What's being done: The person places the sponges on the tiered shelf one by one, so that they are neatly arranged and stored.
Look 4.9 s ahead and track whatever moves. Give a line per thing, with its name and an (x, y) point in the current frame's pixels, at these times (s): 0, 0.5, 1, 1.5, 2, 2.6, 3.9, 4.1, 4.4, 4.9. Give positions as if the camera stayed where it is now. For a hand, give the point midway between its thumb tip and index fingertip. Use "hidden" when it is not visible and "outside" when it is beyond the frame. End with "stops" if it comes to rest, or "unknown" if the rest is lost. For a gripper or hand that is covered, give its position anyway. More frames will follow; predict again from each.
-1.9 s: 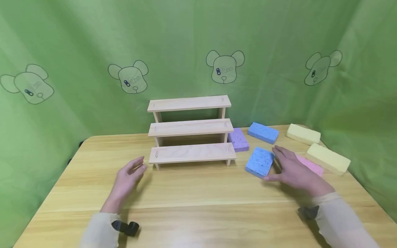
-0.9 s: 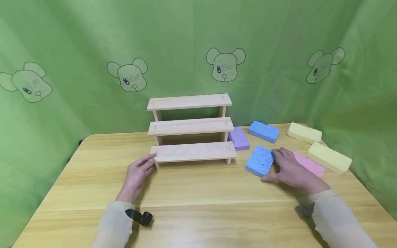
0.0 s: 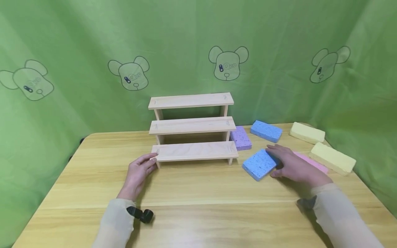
blue sponge: (259, 165) (259, 166) (260, 167) (263, 158) (260, 146) (249, 135) (226, 124) (224, 122) (220, 122) (212, 120)
right hand: (277, 160) (274, 162) (274, 165) (276, 156) (275, 145) (265, 135) (242, 122) (240, 121) (236, 120) (228, 119)

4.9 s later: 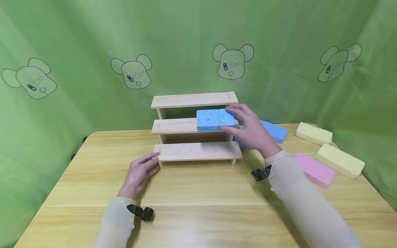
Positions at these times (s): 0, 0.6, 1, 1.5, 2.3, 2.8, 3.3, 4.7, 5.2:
blue sponge: (215, 120) (205, 113) (201, 110) (197, 104) (190, 100) (186, 97) stops
right hand: (232, 119) (223, 112) (219, 107) (214, 103) (207, 99) (203, 95) (201, 94) (228, 109) (247, 119)

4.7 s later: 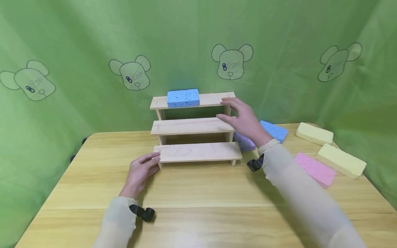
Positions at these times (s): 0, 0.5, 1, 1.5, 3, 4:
right hand: (227, 110) (247, 119) (270, 131) (292, 145) (330, 169) (329, 172)

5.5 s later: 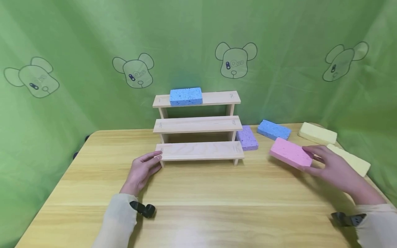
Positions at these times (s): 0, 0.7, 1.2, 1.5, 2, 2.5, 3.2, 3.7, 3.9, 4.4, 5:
pink sponge: (292, 154) (283, 149) (276, 143) (272, 139) (268, 133) (259, 127) (244, 119) (238, 112) (236, 110) (231, 105) (227, 97)
right hand: (310, 157) (301, 152) (295, 146) (291, 142) (288, 137) (278, 130) (264, 121) (257, 114) (255, 111) (249, 104) (246, 97)

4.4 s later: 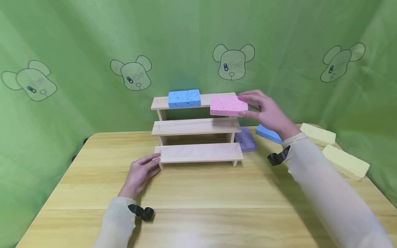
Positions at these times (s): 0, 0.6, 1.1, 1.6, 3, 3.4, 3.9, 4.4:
pink sponge: (229, 106) (225, 99) (222, 97) stops
right hand: (248, 106) (244, 98) (241, 96) (239, 95) (262, 97) (265, 112) (264, 128) (260, 135)

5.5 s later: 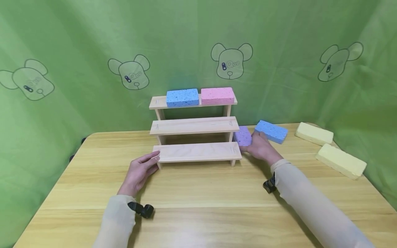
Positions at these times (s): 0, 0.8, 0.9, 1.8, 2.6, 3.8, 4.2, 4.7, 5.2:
purple sponge: (244, 137) (247, 139) (248, 139) (254, 136) (259, 134) (262, 128) (252, 126) (237, 125) (226, 126)
right hand: (255, 141) (261, 143) (262, 143) (273, 138) (280, 136) (284, 130) (276, 127) (261, 125) (250, 125)

